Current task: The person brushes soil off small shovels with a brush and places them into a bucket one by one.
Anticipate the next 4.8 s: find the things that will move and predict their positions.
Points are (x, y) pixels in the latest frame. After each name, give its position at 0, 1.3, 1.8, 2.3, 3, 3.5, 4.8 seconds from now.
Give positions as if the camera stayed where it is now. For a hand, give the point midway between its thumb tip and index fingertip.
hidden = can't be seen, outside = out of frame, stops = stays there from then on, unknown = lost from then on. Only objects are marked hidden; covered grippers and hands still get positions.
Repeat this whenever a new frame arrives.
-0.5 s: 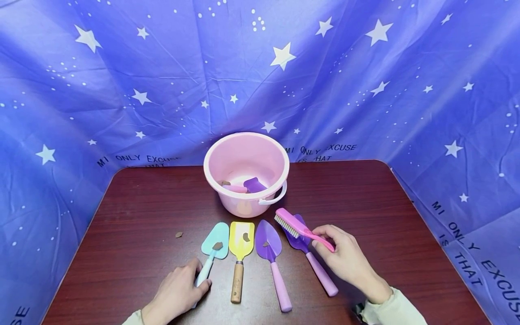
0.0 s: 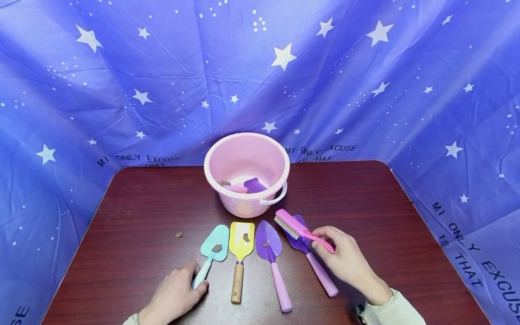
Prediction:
light blue toy shovel: (210, 256) (207, 260) (207, 260) (206, 262) (199, 260) (191, 257) (188, 259)
pink brush: (301, 230) (300, 231) (298, 231) (294, 231) (280, 232) (266, 231) (216, 245)
left hand: (209, 284) (204, 283) (202, 281) (202, 282) (193, 278) (185, 275) (181, 277)
right hand: (321, 242) (318, 243) (318, 243) (312, 243) (298, 242) (285, 241) (237, 254)

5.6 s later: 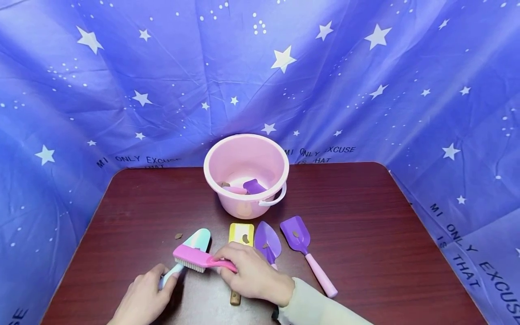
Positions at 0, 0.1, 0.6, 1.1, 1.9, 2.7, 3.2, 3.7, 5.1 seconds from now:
pink brush: (204, 259) (203, 261) (207, 256) (207, 247) (203, 244) (203, 249) (204, 245) (208, 239) (201, 249)
left hand: (180, 278) (180, 279) (179, 280) (179, 281) (179, 282) (175, 283) (174, 283) (171, 288) (168, 289)
right hand: (221, 267) (221, 267) (222, 264) (223, 254) (220, 252) (219, 257) (219, 254) (222, 247) (216, 259)

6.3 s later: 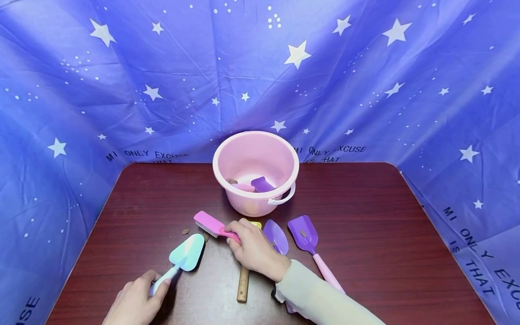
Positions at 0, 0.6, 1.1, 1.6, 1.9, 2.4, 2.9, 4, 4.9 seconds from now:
light blue toy shovel: (180, 264) (178, 259) (176, 255) (177, 252) (178, 252) (181, 252) (182, 254) stops
pink brush: (218, 227) (224, 230) (223, 234) (219, 245) (217, 253) (214, 256) (221, 245) stops
left hand: (171, 285) (171, 280) (169, 276) (170, 273) (171, 273) (174, 274) (176, 276) (175, 274) (178, 277)
right hand: (232, 237) (240, 238) (238, 243) (232, 253) (228, 259) (225, 262) (232, 251) stops

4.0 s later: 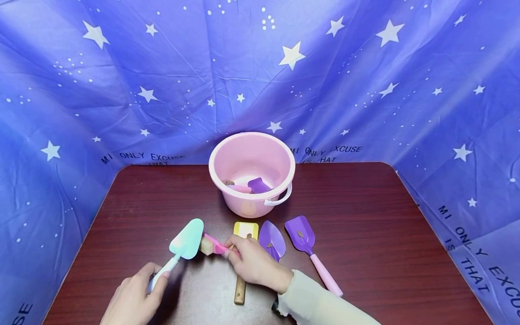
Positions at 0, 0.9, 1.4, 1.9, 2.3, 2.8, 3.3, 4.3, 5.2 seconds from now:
light blue toy shovel: (179, 255) (181, 257) (180, 259) (181, 261) (180, 259) (177, 256) (175, 251) (171, 235) (169, 207)
pink brush: (218, 246) (220, 245) (222, 237) (226, 231) (227, 232) (231, 235) (242, 234) (262, 233) (276, 236)
left hand: (172, 277) (174, 280) (173, 283) (172, 283) (172, 281) (169, 277) (168, 272) (164, 253) (159, 226)
right hand: (230, 253) (231, 251) (236, 244) (241, 240) (244, 241) (249, 244) (259, 244) (280, 244) (295, 246)

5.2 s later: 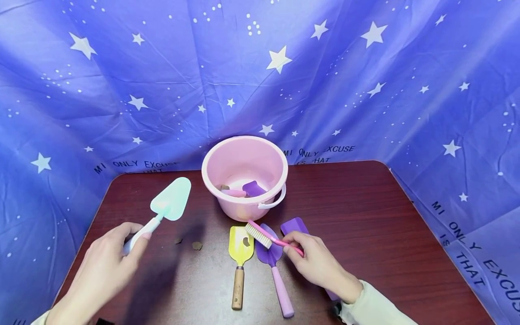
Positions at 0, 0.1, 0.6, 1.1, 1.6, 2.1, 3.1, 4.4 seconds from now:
light blue toy shovel: (162, 215) (164, 212) (178, 197) (200, 187) (213, 179) (227, 175) (238, 177) (242, 181)
pink brush: (271, 238) (273, 238) (285, 238) (294, 239) (301, 237) (303, 236) stops
left hand: (152, 234) (155, 232) (169, 218) (189, 204) (206, 193) (220, 187) (238, 180) (242, 178)
right hand: (290, 248) (293, 249) (304, 249) (314, 250) (320, 247) (323, 245) stops

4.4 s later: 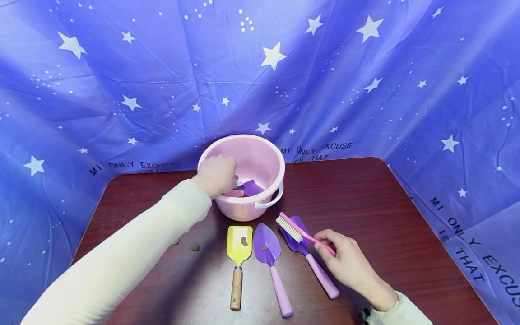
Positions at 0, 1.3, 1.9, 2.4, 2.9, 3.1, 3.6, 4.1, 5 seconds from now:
light blue toy shovel: (239, 181) (228, 185) stops
left hand: (239, 177) (229, 189) (224, 206) (224, 230) (230, 256) (231, 261) (234, 270) (238, 280) (244, 286)

